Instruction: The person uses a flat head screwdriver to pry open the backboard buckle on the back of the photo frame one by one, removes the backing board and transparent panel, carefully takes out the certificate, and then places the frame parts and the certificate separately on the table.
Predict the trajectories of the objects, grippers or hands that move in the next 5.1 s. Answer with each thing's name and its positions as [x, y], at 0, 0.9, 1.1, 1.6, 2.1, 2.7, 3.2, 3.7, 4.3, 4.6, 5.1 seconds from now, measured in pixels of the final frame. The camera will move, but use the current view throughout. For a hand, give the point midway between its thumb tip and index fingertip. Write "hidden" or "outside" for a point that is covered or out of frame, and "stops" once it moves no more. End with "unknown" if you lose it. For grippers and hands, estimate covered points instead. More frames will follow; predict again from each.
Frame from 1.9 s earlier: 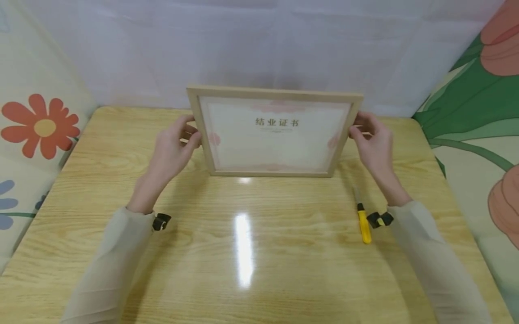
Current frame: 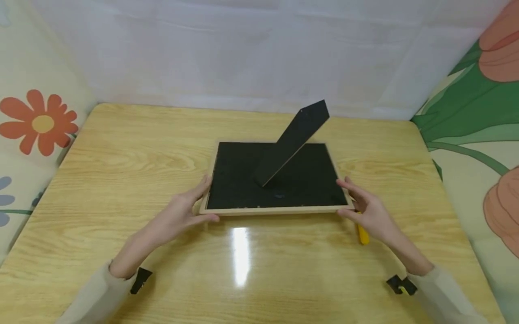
yellow-handled screwdriver: [362, 228] [362, 228] [362, 228] [362, 228] [358, 215] [300, 169] [282, 155] [285, 154] [271, 154] [254, 154] [235, 156]
left hand: [200, 194] [202, 196] [202, 198] [195, 178] [203, 176] [205, 178] unknown
right hand: [319, 195] [311, 200] [310, 202] [339, 207] [341, 222] [300, 178] [281, 164] [280, 163] [275, 159] [258, 160] [237, 159]

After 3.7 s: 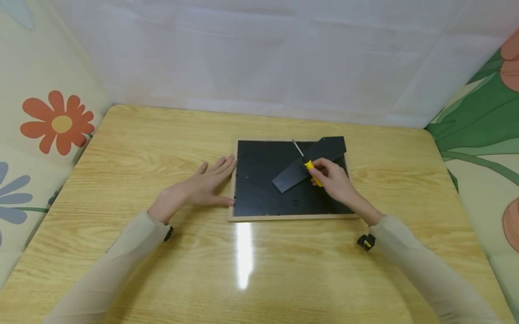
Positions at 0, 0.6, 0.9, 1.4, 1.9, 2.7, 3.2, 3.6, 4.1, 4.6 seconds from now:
yellow-handled screwdriver: [308, 165] [296, 165] [277, 164] [256, 164] [254, 165] [251, 170] [255, 166] stops
right hand: [292, 168] [287, 164] [269, 165] [249, 163] [251, 167] [253, 168] [256, 165] [253, 165] stops

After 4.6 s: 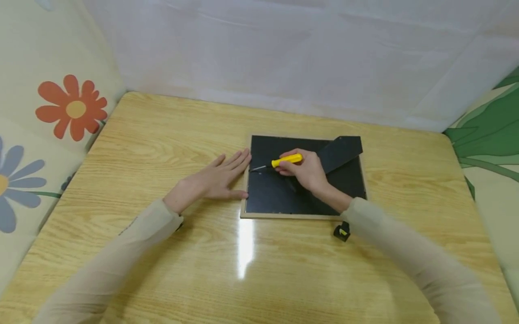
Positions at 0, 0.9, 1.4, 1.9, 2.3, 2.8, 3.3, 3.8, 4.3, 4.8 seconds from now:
wooden photo frame with black backing and stand: [305, 176] [305, 176] [305, 176] [305, 176] [305, 176] [310, 173] [315, 171] stops
yellow-handled screwdriver: [276, 164] [268, 160] [263, 154] [250, 151] [265, 155] [302, 166] [288, 183] [285, 182] [276, 175] [260, 166]
right hand: [263, 160] [251, 157] [245, 151] [232, 153] [249, 152] [287, 161] [278, 180] [275, 180] [261, 172] [243, 166]

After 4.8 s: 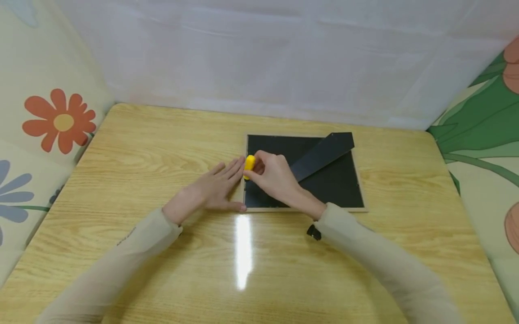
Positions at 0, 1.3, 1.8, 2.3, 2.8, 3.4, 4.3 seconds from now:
wooden photo frame with black backing and stand: [303, 172] [303, 172] [302, 172] [300, 180] [298, 182] [298, 181] [305, 183]
yellow-handled screwdriver: [248, 169] [369, 189] [365, 194] [351, 226] [357, 195] [364, 178] [375, 206]
left hand: [231, 185] [249, 221] [246, 214] [227, 189] [235, 193] [240, 197] [248, 167]
right hand: [231, 170] [337, 173] [337, 183] [324, 215] [329, 180] [342, 161] [350, 186]

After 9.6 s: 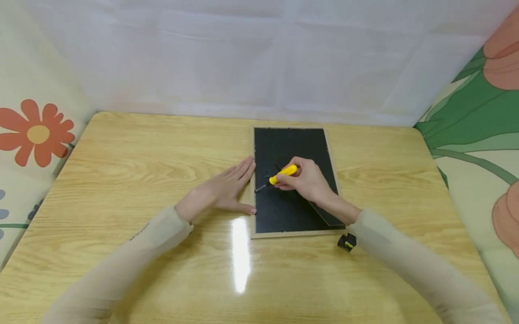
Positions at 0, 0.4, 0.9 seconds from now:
yellow-handled screwdriver: [276, 179] [261, 175] [259, 174]
right hand: [262, 176] [243, 174] [241, 175]

